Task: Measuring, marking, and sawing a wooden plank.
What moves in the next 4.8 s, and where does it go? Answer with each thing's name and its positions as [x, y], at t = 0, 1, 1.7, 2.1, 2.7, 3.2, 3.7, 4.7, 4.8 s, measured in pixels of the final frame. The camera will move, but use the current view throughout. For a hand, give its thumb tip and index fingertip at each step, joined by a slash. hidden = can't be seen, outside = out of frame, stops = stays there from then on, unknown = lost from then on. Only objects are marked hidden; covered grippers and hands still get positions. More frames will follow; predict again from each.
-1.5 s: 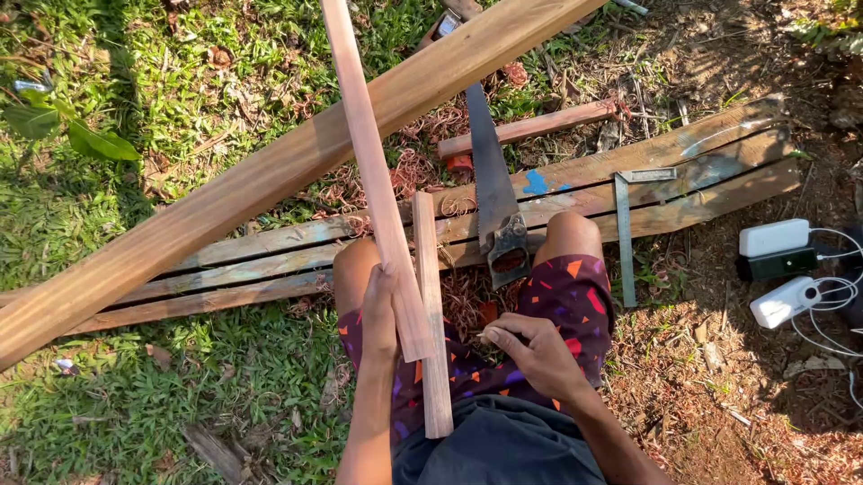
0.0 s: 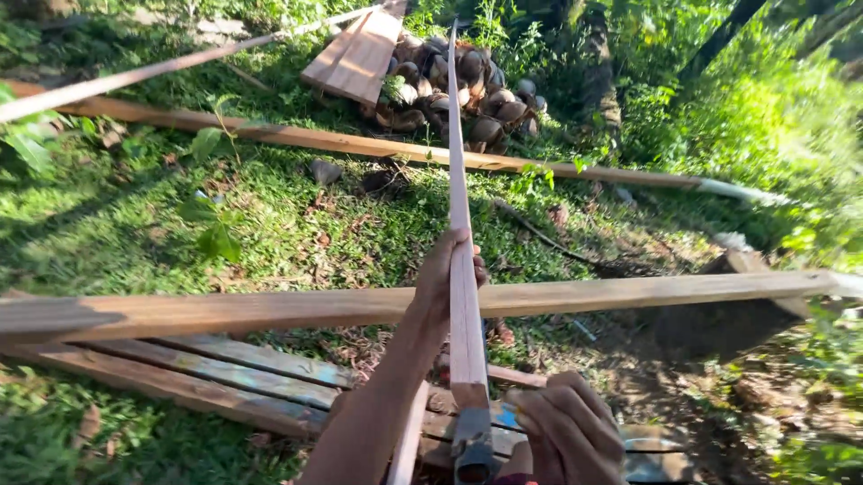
long pinkish wooden strip: [460, 216] [484, 237] [491, 158] [503, 175] [481, 205] [439, 312] [439, 319] [525, 330] [517, 338]
short wooden piece: [409, 438] [409, 438] [409, 438] [409, 438] [409, 438] [409, 438] [420, 473] hidden hidden
yellow pencil: [510, 407] hidden [543, 287] hidden hidden hidden hidden hidden hidden
left hand: [465, 231]/[469, 239] [493, 232]/[494, 247] [497, 127]/[498, 137] [502, 126]/[501, 136] [484, 152]/[488, 166] [443, 274]/[450, 294] [430, 381]/[440, 394] [516, 372]/[554, 403] [506, 380]/[542, 408]
right hand: [518, 413]/[511, 396] [531, 411]/[518, 393] [552, 296]/[558, 273] [568, 276]/[561, 252] [504, 221]/[503, 208] [523, 410]/[502, 409] [414, 451]/[417, 453] unknown

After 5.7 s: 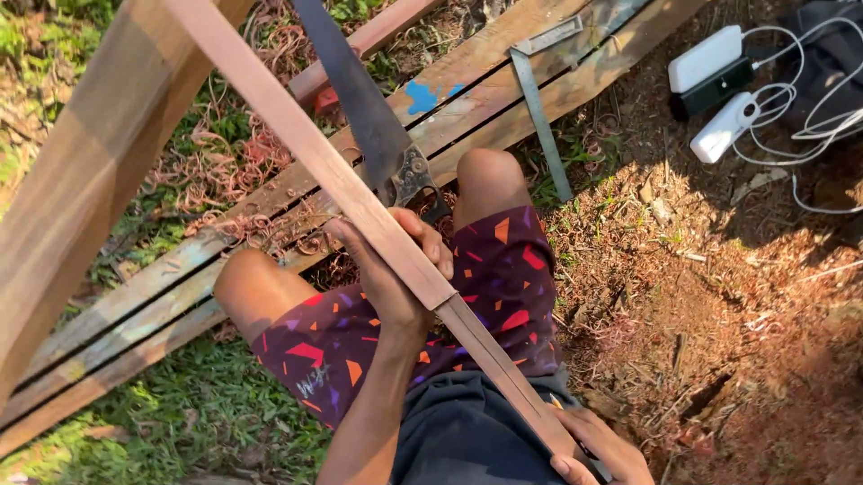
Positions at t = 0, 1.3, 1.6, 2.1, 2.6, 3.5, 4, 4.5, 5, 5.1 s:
long pinkish wooden strip: [310, 151] [330, 117] [312, 134] [310, 133] [319, 125] [274, 144] [291, 135] [287, 152] [190, 118] [177, 126]
short wooden piece: [512, 388] [499, 396] [500, 389] [492, 390] [494, 388] [491, 386] [491, 387] [492, 388] [493, 367] [493, 363]
left hand: [333, 233]/[423, 235] [347, 252]/[430, 249] [349, 250]/[429, 250] [347, 251]/[426, 259] [347, 244]/[425, 257] [339, 256]/[418, 267] [346, 253]/[419, 267] [343, 254]/[420, 267] [326, 276]/[401, 247] [322, 285]/[394, 247]
right hand: [551, 451]/[548, 410] [542, 468]/[539, 414] [539, 460]/[538, 409] [546, 461]/[533, 414] [545, 452]/[533, 415] [550, 451]/[540, 414] [542, 453]/[531, 413] [542, 452]/[531, 411] unknown

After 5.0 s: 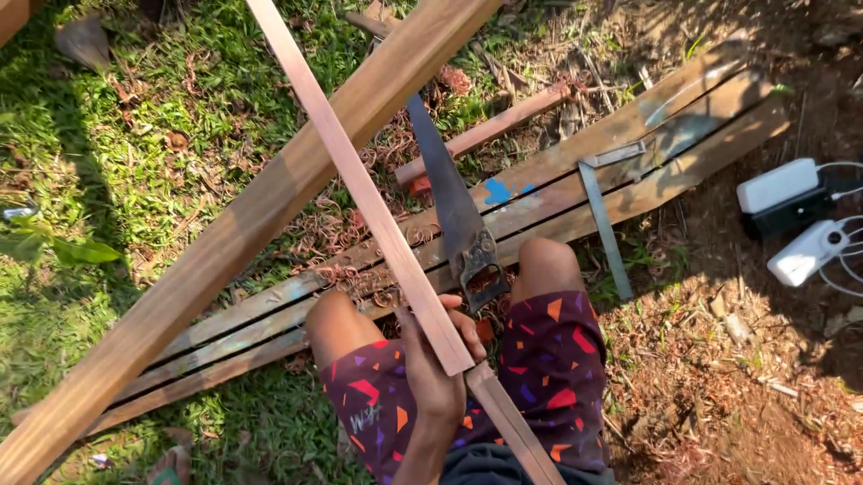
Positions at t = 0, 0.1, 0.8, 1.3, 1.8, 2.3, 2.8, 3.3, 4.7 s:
long pinkish wooden strip: [359, 186] [350, 189] [352, 197] [352, 197] [352, 197] [352, 197] [352, 197] [338, 160] [315, 215]
short wooden piece: [530, 439] [531, 432] [535, 386] [530, 359] [457, 286] [421, 361] [418, 357] [353, 358] [374, 359]
yellow pencil: hidden hidden hidden [631, 398] [549, 382] [414, 355] [406, 374] hidden hidden
left hand: [398, 314]/[461, 303] [394, 321]/[455, 302] [547, 381]/[536, 372] [550, 359]/[541, 348] [473, 347]/[468, 275] [440, 399]/[434, 361] [434, 392]/[422, 377] [362, 366]/[366, 340] [369, 341]/[383, 321]

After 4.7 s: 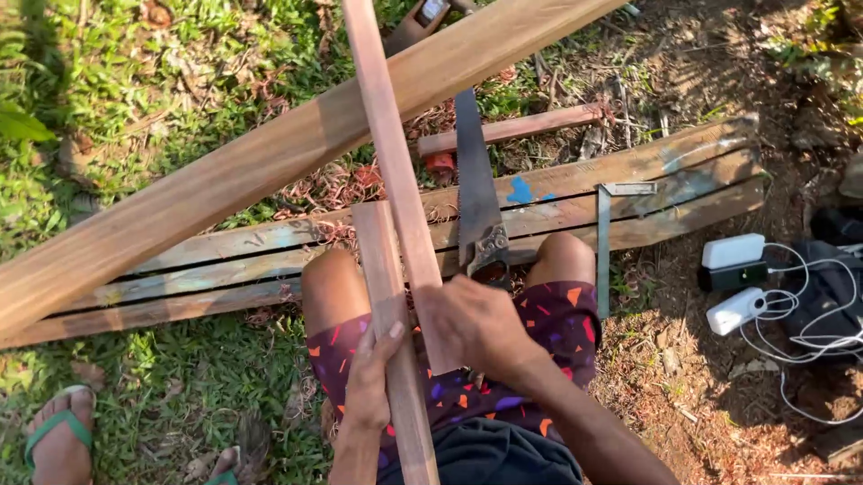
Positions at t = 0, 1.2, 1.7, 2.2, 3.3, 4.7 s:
long pinkish wooden strip: [398, 182] [394, 88] [394, 88] [394, 88] hidden hidden
short wooden piece: [396, 344] [513, 278] [550, 241] [523, 249] [574, 223] [573, 226]
metal try square: [604, 234] [604, 234] [594, 228] [723, 286] [597, 247] [596, 244]
left hand: [400, 325]/[408, 304] [522, 276]/[523, 256] [557, 276]/[526, 240] [555, 247]/[558, 225] [585, 215]/[578, 193] [585, 215]/[575, 201]
right hand: [437, 306]/[428, 288] [584, 267]/[587, 261] [579, 263]/[596, 264] [672, 310]/[661, 311] [600, 279]/[582, 282] [615, 259]/[608, 250]

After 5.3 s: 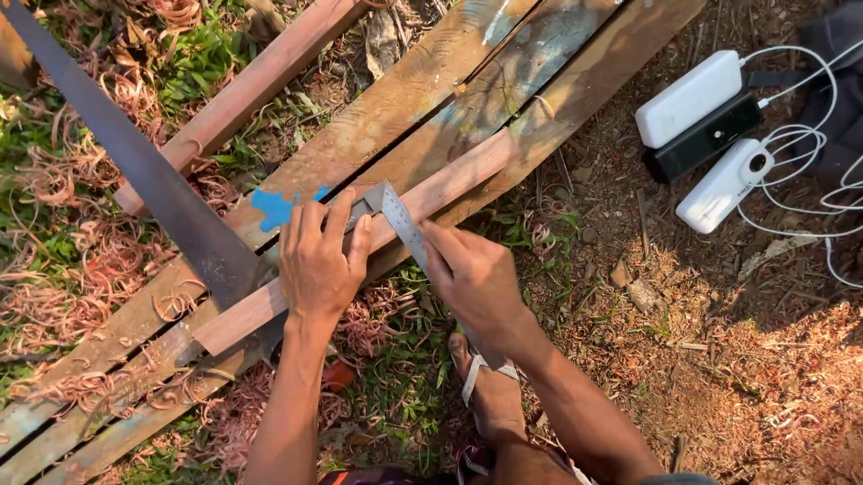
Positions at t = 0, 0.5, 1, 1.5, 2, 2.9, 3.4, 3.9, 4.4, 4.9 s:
short wooden piece: [359, 240] [357, 244] [354, 239] [367, 242] [366, 238] [363, 237] [355, 237] [392, 241] [401, 244] [408, 239]
metal try square: [409, 232] [450, 199] [488, 212] [401, 232] [397, 203] [401, 211] [431, 211] [507, 196] [442, 230] [433, 198]
yellow pencil: hidden hidden hidden [454, 270] [469, 221] [465, 232] [463, 237] [475, 240] [486, 243] [459, 209]
left hand: [364, 222]/[352, 197] [393, 259]/[355, 228] [383, 248]/[342, 223] [343, 208]/[334, 200] [352, 200]/[341, 182] [360, 204]/[344, 183] [372, 225]/[317, 182] [396, 227]/[363, 220] [403, 202]/[384, 183] [411, 203]/[394, 179]
right hand: [429, 246]/[418, 231] [478, 241]/[467, 230] [504, 249]/[491, 245] [436, 268]/[426, 263] [458, 228]/[463, 205] [422, 222]/[423, 212] [469, 243]/[455, 234] [528, 239]/[513, 233] [488, 246]/[482, 236] [450, 210]/[455, 198]

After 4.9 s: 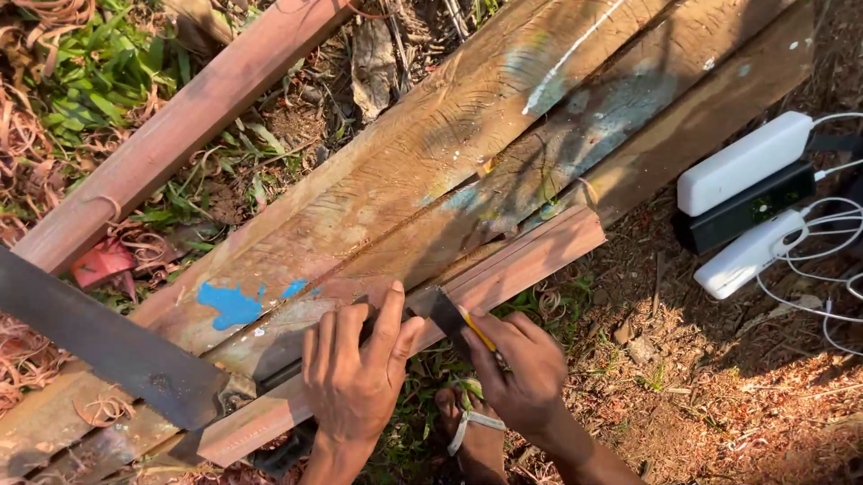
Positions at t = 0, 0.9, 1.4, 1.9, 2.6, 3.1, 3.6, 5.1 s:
short wooden piece: [407, 333] [406, 335] [405, 336] [405, 336] [405, 336] [405, 336] [405, 336] [460, 318]
metal try square: [448, 318] [461, 338] [385, 301] [412, 306] [457, 313] [444, 319] [473, 403] [612, 245]
yellow pencil: [480, 333] [628, 360] [721, 378] [561, 320] [569, 307] [570, 310] [713, 444] hidden
left hand: [420, 325]/[397, 287] [427, 330]/[402, 301] [293, 384]/[302, 382] [336, 392]/[369, 396] [362, 401]/[365, 394] [366, 412]/[372, 399] [389, 400]/[393, 395] [547, 241]/[527, 233]
right hand: [468, 331]/[475, 315] [485, 353]/[485, 335] [729, 389]/[710, 363] [566, 331]/[557, 314] [571, 316]/[580, 273] [568, 317]/[563, 299] [610, 435]/[587, 398] [646, 292]/[620, 264]

